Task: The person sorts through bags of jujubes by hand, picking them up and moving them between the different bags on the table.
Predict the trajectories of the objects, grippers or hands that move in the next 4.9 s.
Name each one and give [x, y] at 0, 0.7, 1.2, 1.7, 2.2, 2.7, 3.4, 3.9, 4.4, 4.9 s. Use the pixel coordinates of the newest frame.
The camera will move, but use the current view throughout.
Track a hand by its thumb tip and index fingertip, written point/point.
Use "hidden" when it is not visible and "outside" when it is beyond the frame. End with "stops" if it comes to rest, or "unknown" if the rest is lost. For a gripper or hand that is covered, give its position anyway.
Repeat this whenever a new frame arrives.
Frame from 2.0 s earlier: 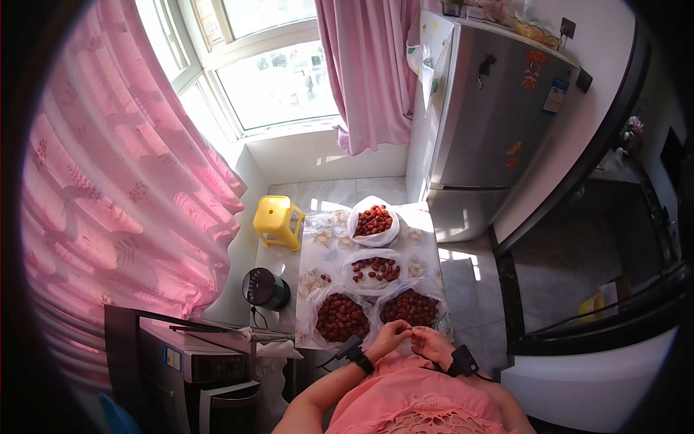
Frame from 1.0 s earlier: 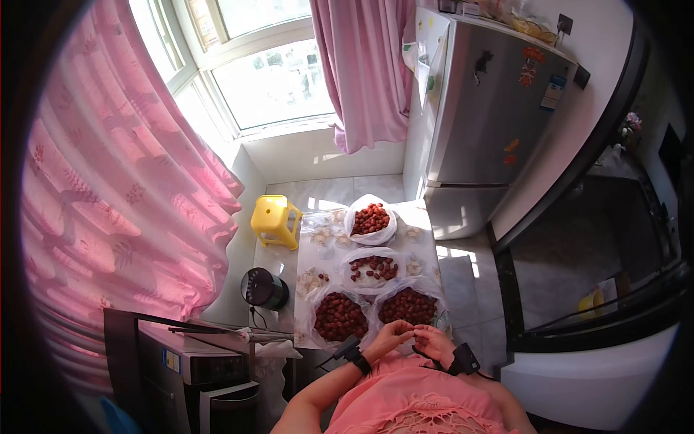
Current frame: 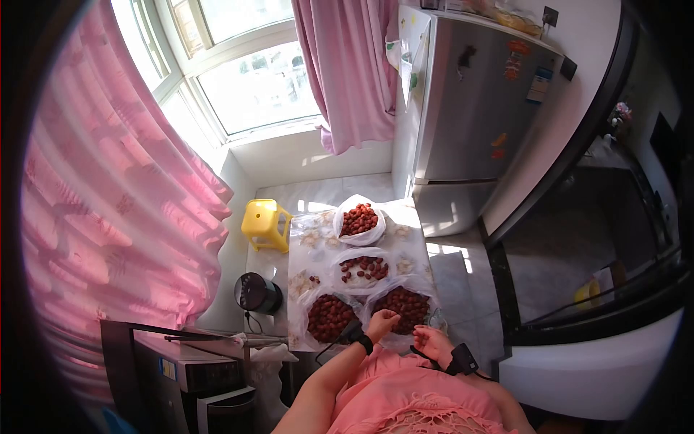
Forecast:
left hand: [399, 318]/[398, 319] [405, 327]/[407, 322] [407, 331]/[408, 321] [406, 328]/[405, 323] [403, 328]/[404, 323] [402, 330]/[403, 326] [394, 323]/[394, 322] [394, 319]/[394, 318] stops

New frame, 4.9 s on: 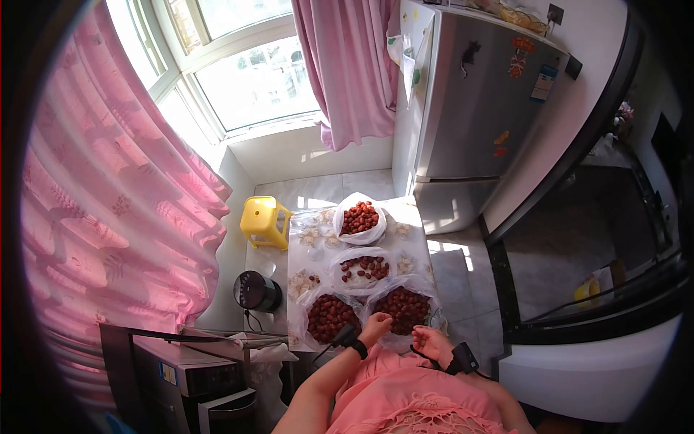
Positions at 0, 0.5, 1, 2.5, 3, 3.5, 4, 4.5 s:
handful of dark red jujubes: hidden hidden hidden hidden [385, 270] [404, 316] [398, 333] [398, 342]
left hand: [391, 319]/[391, 317] [366, 336]/[364, 333] [365, 324]/[363, 321] [373, 272]/[367, 260] [394, 274]/[390, 269] [413, 326]/[417, 315] [400, 335]/[400, 328] [393, 335]/[392, 330]

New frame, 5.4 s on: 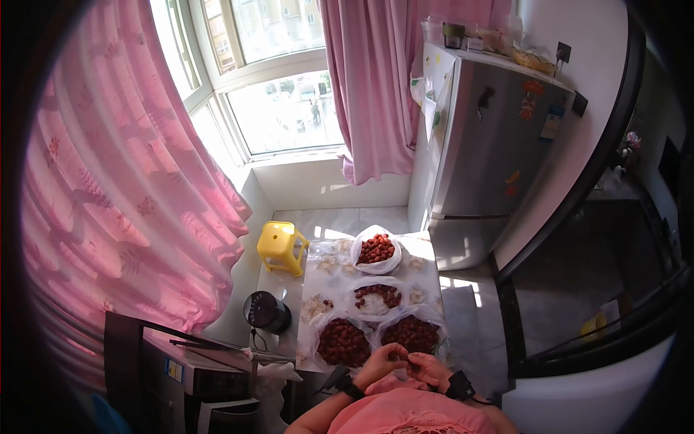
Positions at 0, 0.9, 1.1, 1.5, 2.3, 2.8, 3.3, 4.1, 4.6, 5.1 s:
left hand: [406, 363]/[405, 355] [404, 355]/[404, 350] [403, 354]/[403, 348] [401, 352]/[402, 347] [423, 359]/[426, 354] [397, 346]/[399, 349] [404, 350]/[403, 350] [398, 348]/[401, 345] [403, 344]/[400, 342] [411, 353]/[412, 347]
right hand: [413, 358]/[409, 356] [413, 353]/[409, 352] [411, 353]/[407, 352] [414, 355]/[411, 351] [421, 344]/[407, 349] [417, 356]/[411, 353] [418, 357]/[414, 353] [421, 354]/[414, 352] stops

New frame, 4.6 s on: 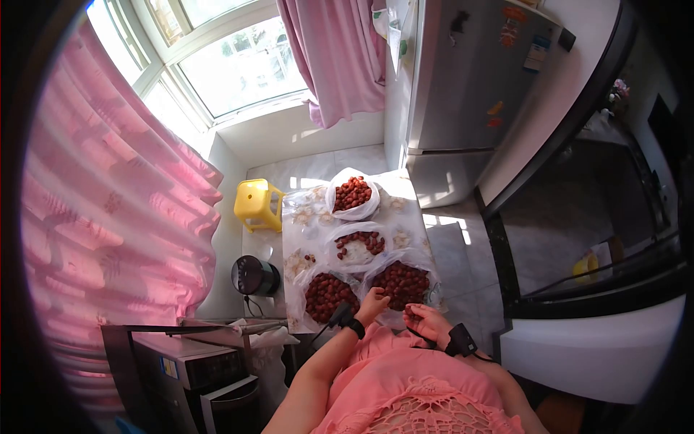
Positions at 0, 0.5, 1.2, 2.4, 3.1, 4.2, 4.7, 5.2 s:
left hand: [390, 297]/[387, 294] [399, 308]/[400, 301] [384, 295]/[388, 299] [395, 295]/[396, 293] [400, 309]/[402, 300] [388, 295]/[383, 291] [388, 247]/[384, 242] [384, 240]/[380, 234]
right hand: [415, 307]/[409, 305] [412, 306]/[408, 305] [413, 307]/[407, 304] [414, 307]/[413, 305] [416, 305]/[413, 305] [429, 310]/[427, 309] [448, 300]/[445, 300] [454, 297]/[451, 298]

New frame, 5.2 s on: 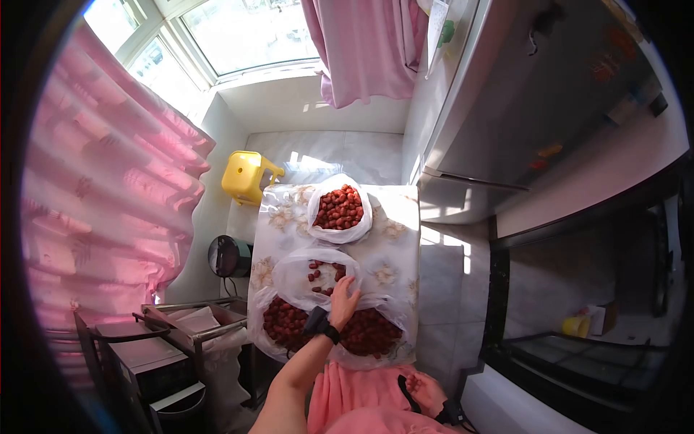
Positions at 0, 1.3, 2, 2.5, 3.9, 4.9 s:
handful of wrinkled red jujubes: hidden [326, 275] [330, 390] [327, 402] [339, 404] [318, 400]
left hand: [358, 290]/[355, 280] [330, 275]/[327, 269] [337, 391]/[347, 377] [333, 401]/[340, 389] [331, 392]/[340, 390] [304, 387]/[320, 386]
right hand: [418, 375]/[414, 374] [404, 362]/[403, 362] [345, 381]/[340, 377] [351, 386]/[350, 384] [372, 379]/[370, 369] [371, 368]/[367, 363]

